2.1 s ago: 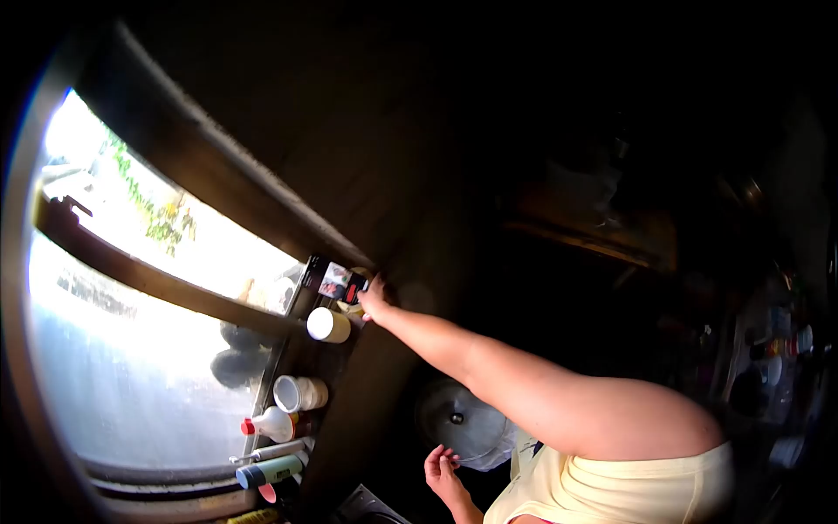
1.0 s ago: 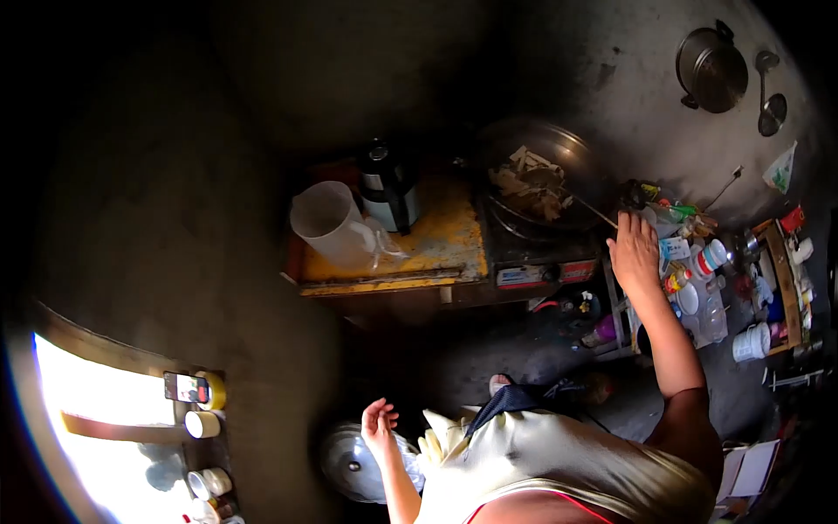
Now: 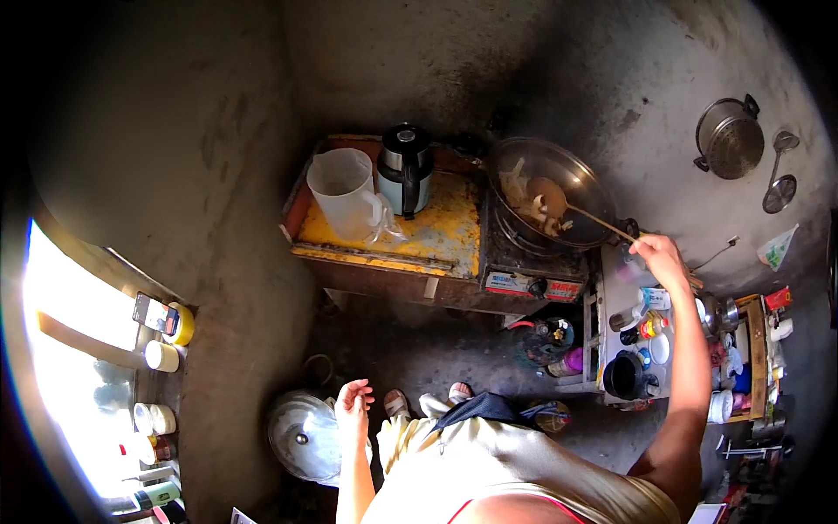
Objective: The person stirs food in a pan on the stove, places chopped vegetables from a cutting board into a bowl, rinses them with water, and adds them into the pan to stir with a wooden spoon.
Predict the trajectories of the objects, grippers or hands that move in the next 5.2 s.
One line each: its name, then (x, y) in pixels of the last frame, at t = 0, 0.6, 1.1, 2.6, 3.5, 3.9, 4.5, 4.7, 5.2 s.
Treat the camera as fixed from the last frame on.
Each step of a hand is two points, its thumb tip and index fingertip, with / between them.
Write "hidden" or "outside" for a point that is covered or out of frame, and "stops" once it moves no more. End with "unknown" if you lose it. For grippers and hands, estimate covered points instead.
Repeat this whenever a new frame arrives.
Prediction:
long wooden spoon: (585, 215) (572, 205) (582, 211) (573, 237) (593, 227) (594, 234) (576, 210) (560, 223) (581, 224)
pale food strips: (534, 204) (538, 201) (544, 210) (534, 209) (550, 198) (551, 195) (542, 209) (547, 216) (549, 208)
left hand: (362, 393)/(365, 382) (365, 383)/(371, 373) (368, 383)/(373, 374) (362, 374)/(367, 365) (368, 376)/(375, 366) (378, 367)/(386, 357) (366, 387)/(371, 377) (369, 380)/(374, 371) (368, 380)/(374, 371)
right hand: (638, 245)/(637, 253) (612, 236)/(614, 234) (637, 232)/(625, 216) (621, 264)/(620, 254) (643, 247)/(640, 232) (636, 256)/(642, 258) (612, 236)/(612, 241) (601, 249)/(600, 250) (609, 224)/(613, 231)

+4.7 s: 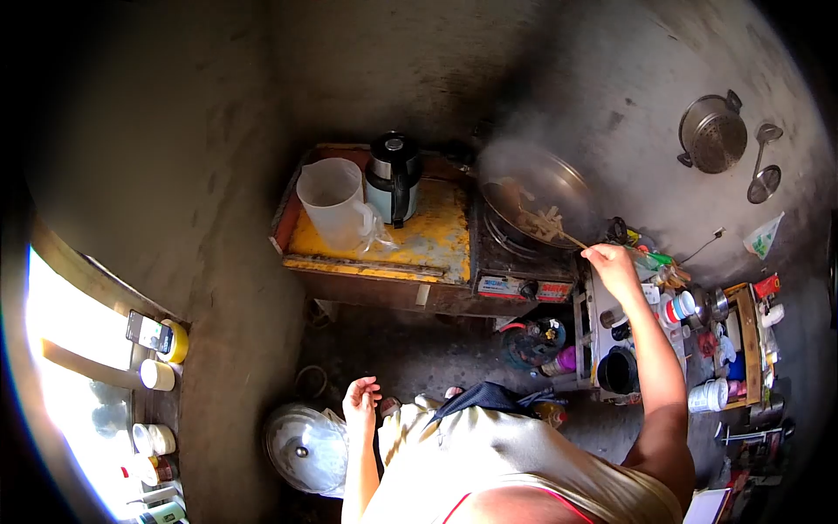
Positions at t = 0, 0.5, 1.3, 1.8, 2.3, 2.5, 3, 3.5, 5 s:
long wooden spoon: (550, 225) (570, 225) (561, 206) (617, 231) (599, 223) (591, 210) (551, 218) (566, 225) (554, 222)
pale food strips: (537, 219) (538, 211) (536, 210) (543, 212) (537, 199) (534, 198) (523, 196) (524, 206) (526, 208)
right hand: (591, 249)/(590, 250) (598, 224)/(602, 230) (592, 222)/(592, 217) (671, 247)/(670, 240) (630, 229)/(630, 224) (618, 234)/(618, 233) (590, 242)/(589, 237) (599, 222)/(598, 220) (584, 225)/(586, 219)

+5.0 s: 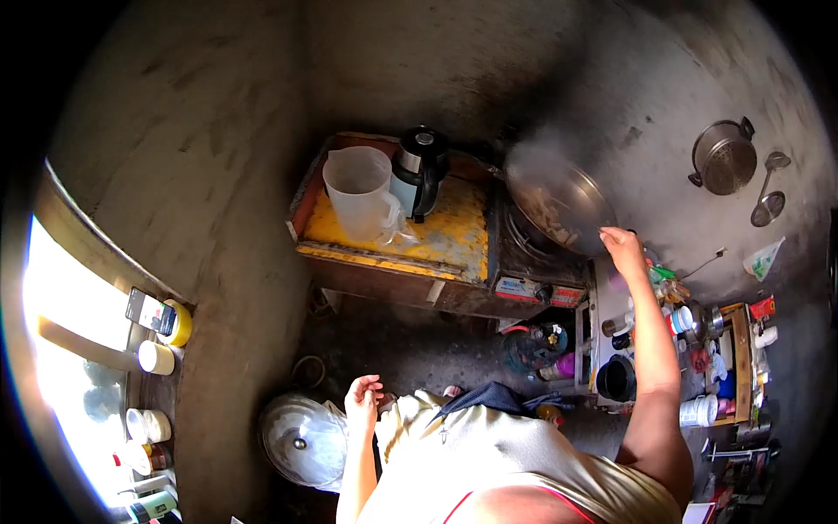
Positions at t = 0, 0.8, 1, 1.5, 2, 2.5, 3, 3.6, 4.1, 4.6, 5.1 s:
long wooden spoon: (576, 229) (589, 218) (575, 212) (603, 243) stops
left hand: (371, 387)/(378, 378) (376, 374)/(385, 365) (376, 379)/(383, 369) (378, 384)/(384, 375) (356, 405)/(359, 398) (356, 405)/(359, 398) (352, 403)/(356, 396) (352, 393)/(357, 385) (361, 412)/(365, 401) (437, 511)/(432, 505) outside
right hand: (606, 235)/(607, 229) (624, 246)/(624, 235) (614, 242)/(611, 226) (556, 292)/(564, 292) (537, 293)/(553, 297) (537, 291)/(551, 296) (538, 291)/(551, 296) (561, 324)/(569, 334) (552, 374)/(551, 376) (533, 396)/(530, 393) (531, 456)/(525, 450)

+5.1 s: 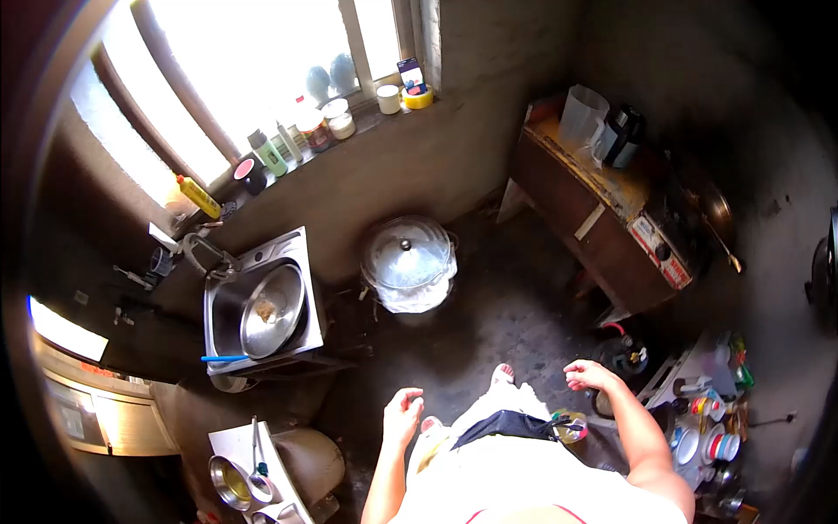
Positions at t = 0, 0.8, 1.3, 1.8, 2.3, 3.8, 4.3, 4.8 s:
left hand: (421, 401)/(421, 394) (396, 509)/(380, 496) outside (291, 512)/(296, 509) (321, 483)/(326, 476) outside outside outside
right hand: (567, 374)/(565, 371) (549, 433)/(545, 425) (530, 443)/(527, 435) (464, 489)/(464, 477) outside outside outside outside

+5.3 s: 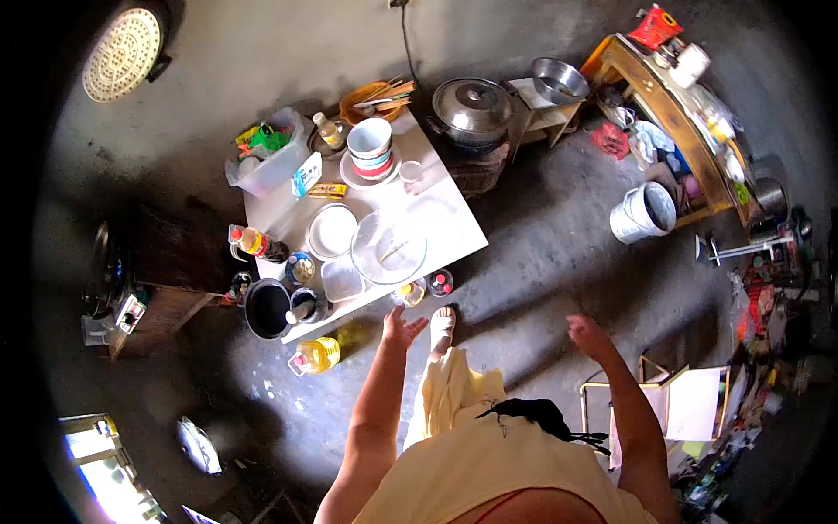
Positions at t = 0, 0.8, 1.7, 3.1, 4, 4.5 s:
clear glass bowl: (389, 246) (387, 244) (443, 269) (718, 224) (730, 231) (731, 229)
wooden chopstick: (395, 250) (402, 255) (414, 231) stops
left hand: (402, 306)/(398, 312) (396, 284)/(386, 285) (425, 304)/(420, 291) (708, 236)/(698, 228) (726, 251)/(716, 244) (727, 248)/(718, 241)
right hand: (570, 333)/(568, 320) (423, 229)/(412, 216) (494, 242)/(491, 235) (760, 222)/(755, 219) (740, 193)/(737, 187) (743, 204)/(741, 199)

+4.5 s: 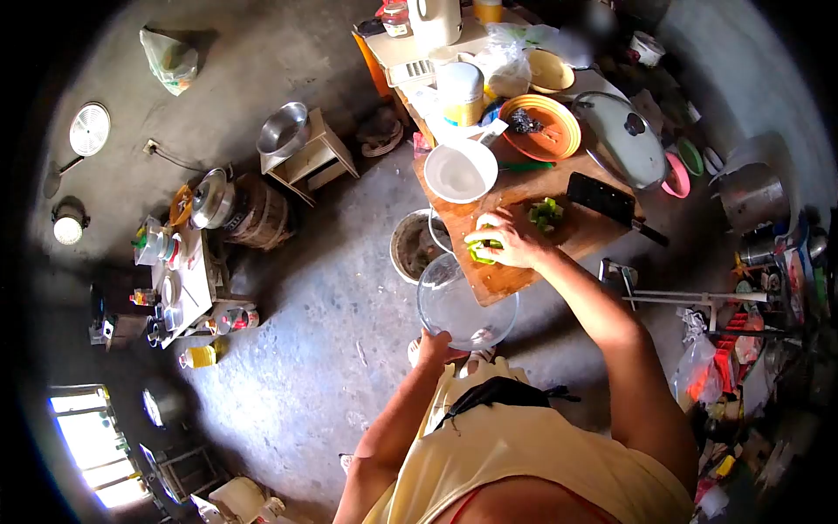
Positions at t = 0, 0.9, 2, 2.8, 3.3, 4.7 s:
clear glass bowl: (467, 301) (476, 301) (473, 309) (421, 320) (276, 378) (240, 494)
chopped green peppers: (490, 246) (515, 248) (467, 315) (424, 331) (280, 381) (244, 487)
left hand: (448, 338)/(444, 320) (458, 335)/(448, 317) (457, 343)/(452, 322) (409, 360)/(402, 350) (286, 412)/(285, 405) (251, 499)/(252, 493)
right hand: (480, 252)/(474, 241) (545, 200)/(541, 185) (457, 308)/(458, 301) (432, 325)/(427, 303) (275, 337)/(266, 330) (189, 376)/(190, 376)

